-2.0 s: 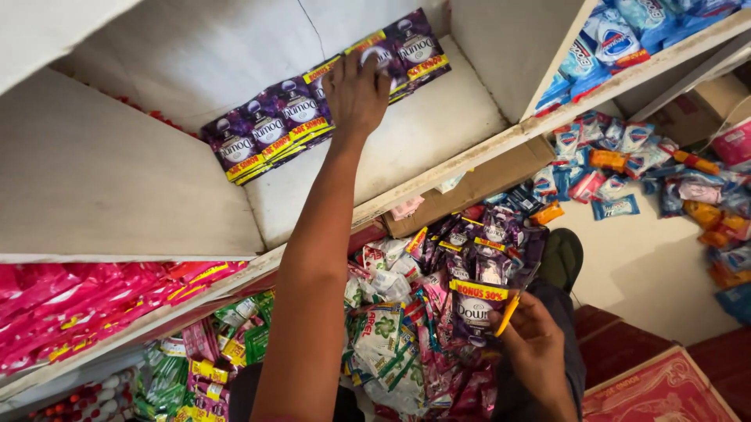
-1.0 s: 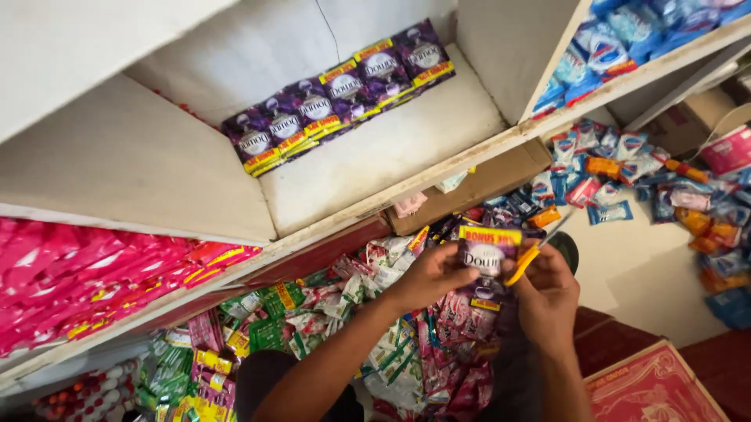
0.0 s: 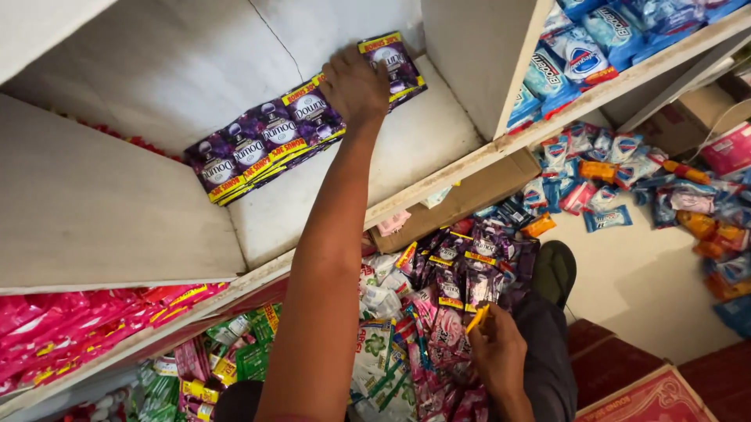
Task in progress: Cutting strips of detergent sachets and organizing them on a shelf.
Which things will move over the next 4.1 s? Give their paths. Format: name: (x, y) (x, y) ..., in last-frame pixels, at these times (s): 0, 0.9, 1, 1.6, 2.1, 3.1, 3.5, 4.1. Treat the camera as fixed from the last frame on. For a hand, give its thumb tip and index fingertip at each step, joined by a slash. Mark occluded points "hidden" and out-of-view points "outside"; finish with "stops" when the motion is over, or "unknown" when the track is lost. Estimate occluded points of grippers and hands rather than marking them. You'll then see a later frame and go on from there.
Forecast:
yellow-handled scissors: (480, 316) (484, 317) (484, 314) (518, 310) (512, 305) outside outside outside
single purple Downy sachet: (392, 67) (392, 63) (394, 61) (415, 107) (431, 122) hidden hidden hidden
left hand: (382, 64)/(357, 54) (409, 87)/(378, 55) (406, 88)/(374, 52) (420, 141)/(418, 109) (431, 143)/(432, 119) outside/(464, 418) outside outside
right hand: (474, 326)/(488, 304) (476, 325)/(490, 304) (477, 325)/(492, 303) (501, 315)/(512, 305) (497, 309)/(511, 297) outside outside outside

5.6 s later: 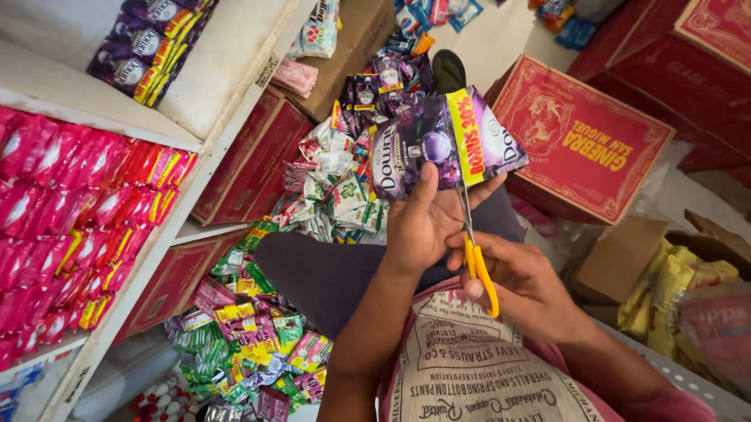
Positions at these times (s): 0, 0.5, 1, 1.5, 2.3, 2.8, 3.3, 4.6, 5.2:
strip of purple Downy sachets: (448, 143) (450, 145) (449, 147) (450, 149) (449, 153) (448, 153) (449, 153) (452, 163) (454, 165)
left hand: (424, 165)/(461, 136) (425, 171)/(468, 149) (422, 173)/(466, 151) (421, 173)/(467, 151) (416, 175)/(472, 158) (415, 176)/(471, 159) (415, 177)/(476, 165) (416, 187)/(480, 191) (422, 190)/(476, 190)

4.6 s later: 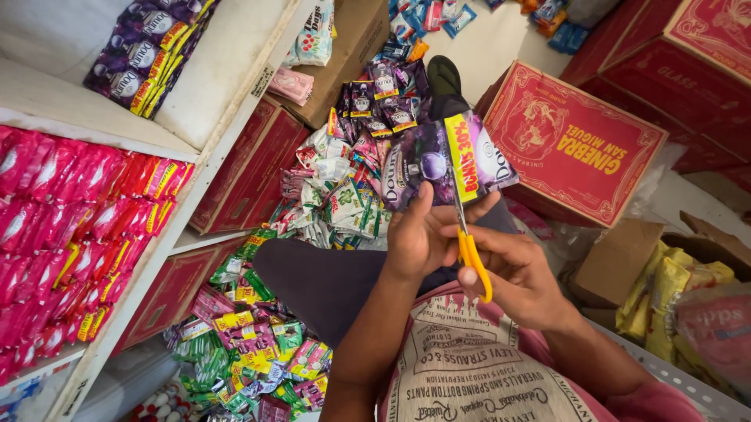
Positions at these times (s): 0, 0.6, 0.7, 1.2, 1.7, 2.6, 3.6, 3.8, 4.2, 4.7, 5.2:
strip of purple Downy sachets: (449, 162) (452, 163) (451, 163) (452, 164) (453, 168) (454, 177) (454, 181) stops
left hand: (414, 186)/(478, 190) (420, 189)/(474, 189) (420, 190)/(473, 189) (419, 188)/(466, 178) (422, 192)/(468, 187) (426, 202)/(462, 199) (429, 207)/(469, 199) (429, 207)/(471, 205) (436, 213)/(452, 206) stops
right hand: (463, 274)/(446, 234) (466, 271)/(449, 231) (465, 270)/(449, 230) (460, 270)/(446, 231) (464, 266)/(448, 229) (464, 265)/(448, 227) (461, 264)/(446, 229) (462, 264)/(448, 236) (463, 259)/(451, 241) stops

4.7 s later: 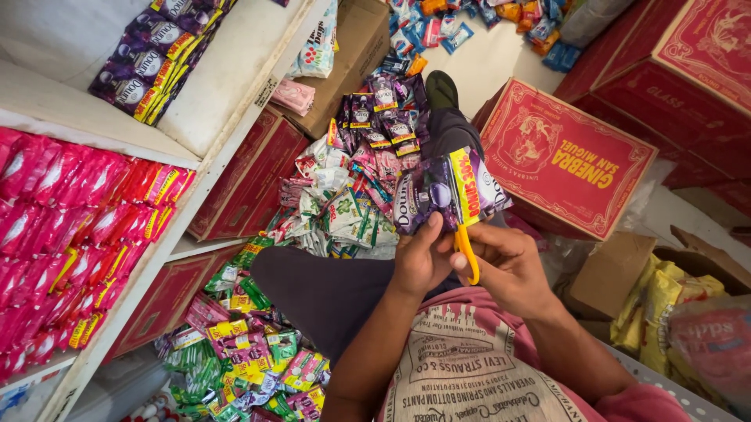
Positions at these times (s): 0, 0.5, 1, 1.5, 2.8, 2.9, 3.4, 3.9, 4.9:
yellow-handled scissors: (461, 232) (460, 233) (457, 230) (459, 227) (511, 141) (474, 144) (444, 130) (437, 133) (453, 120)
strip of purple Downy sachets: (452, 190) (450, 191) (446, 191) (445, 189) (476, 177) (468, 162) (424, 165) (424, 166) (423, 153)
single purple Downy sachet: hidden hidden hidden hidden (422, 187) (418, 168) (250, 13) (255, 19) (263, 21)
left hand: (433, 218)/(449, 206) (435, 218)/(447, 211) (433, 214)/(456, 217) (434, 212)/(466, 202) (433, 199)/(444, 169) (425, 183)/(439, 155) (276, 35)/(286, 40) (268, 35)/(255, 20) (415, 184)/(412, 151)
right hand: (456, 260)/(446, 247) (455, 258)/(445, 244) (454, 255)/(445, 241) (454, 252)/(446, 239) (495, 161)/(494, 133) (468, 157)/(463, 133) (439, 143)/(434, 137) (433, 147)/(427, 141) (443, 132)/(441, 122)

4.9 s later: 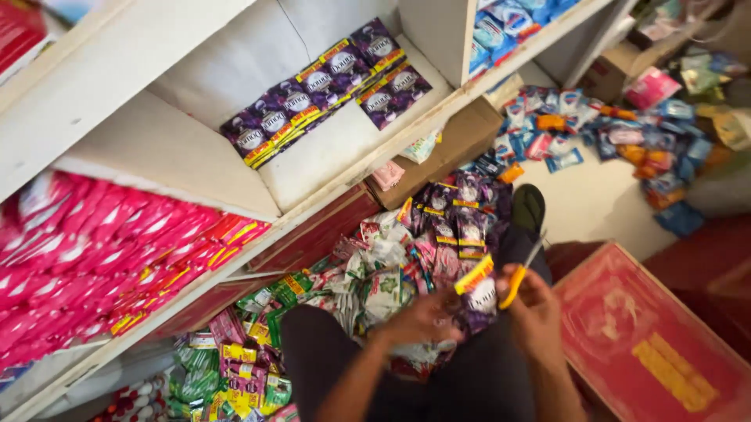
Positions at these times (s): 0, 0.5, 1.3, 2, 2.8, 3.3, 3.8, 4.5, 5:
yellow-handled scissors: (518, 278) outside outside outside outside outside outside outside outside
strip of purple Downy sachets: (475, 295) (520, 346) (474, 356) (465, 383) (465, 385) (464, 380) (479, 345) (478, 356) (477, 356)
left hand: (456, 321)/(465, 284) (449, 331)/(490, 305) (446, 375)/(490, 337) (445, 412)/(466, 333) (440, 412)/(467, 337) (438, 408)/(466, 335) (457, 378)/(510, 359) (456, 397)/(513, 380) (456, 399)/(514, 383)
right hand: (503, 286)/(505, 272) outside/(577, 401) outside outside outside outside outside outside outside

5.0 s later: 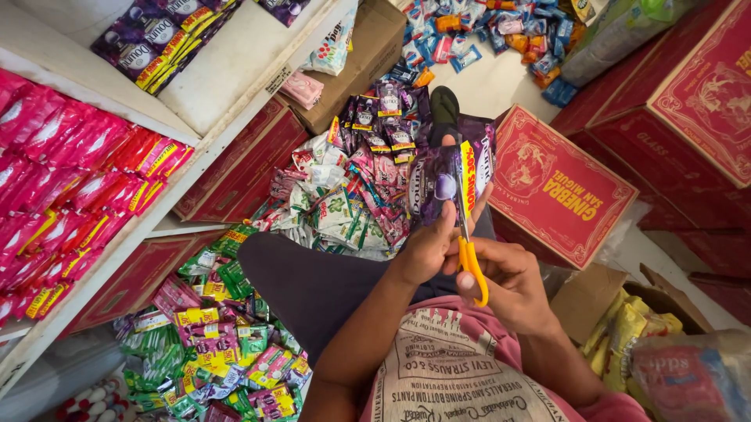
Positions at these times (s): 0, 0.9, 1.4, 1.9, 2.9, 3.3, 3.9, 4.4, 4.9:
yellow-handled scissors: (466, 244) (465, 243) (470, 238) (468, 237) (468, 234) (463, 232) (464, 229) (518, 211) (499, 164)
strip of purple Downy sachets: (453, 173) (446, 175) (447, 181) (437, 186) (438, 188) (436, 190) (436, 191) (427, 189) (440, 203)
left hand: (445, 207)/(489, 195) (447, 209)/(478, 190) (448, 215)/(465, 259) (438, 216)/(471, 261) (434, 217)/(478, 257) (431, 215)/(469, 233) (434, 215)/(476, 253) (422, 201)/(428, 161) (413, 210)/(438, 178)
right hand: (464, 277)/(450, 252) (460, 274)/(448, 250) (467, 266)/(454, 246) (464, 266)/(451, 250) (464, 262)/(451, 248) (464, 261)/(449, 252) (460, 257)/(447, 251) (505, 228)/(493, 203) (484, 175)/(494, 138)

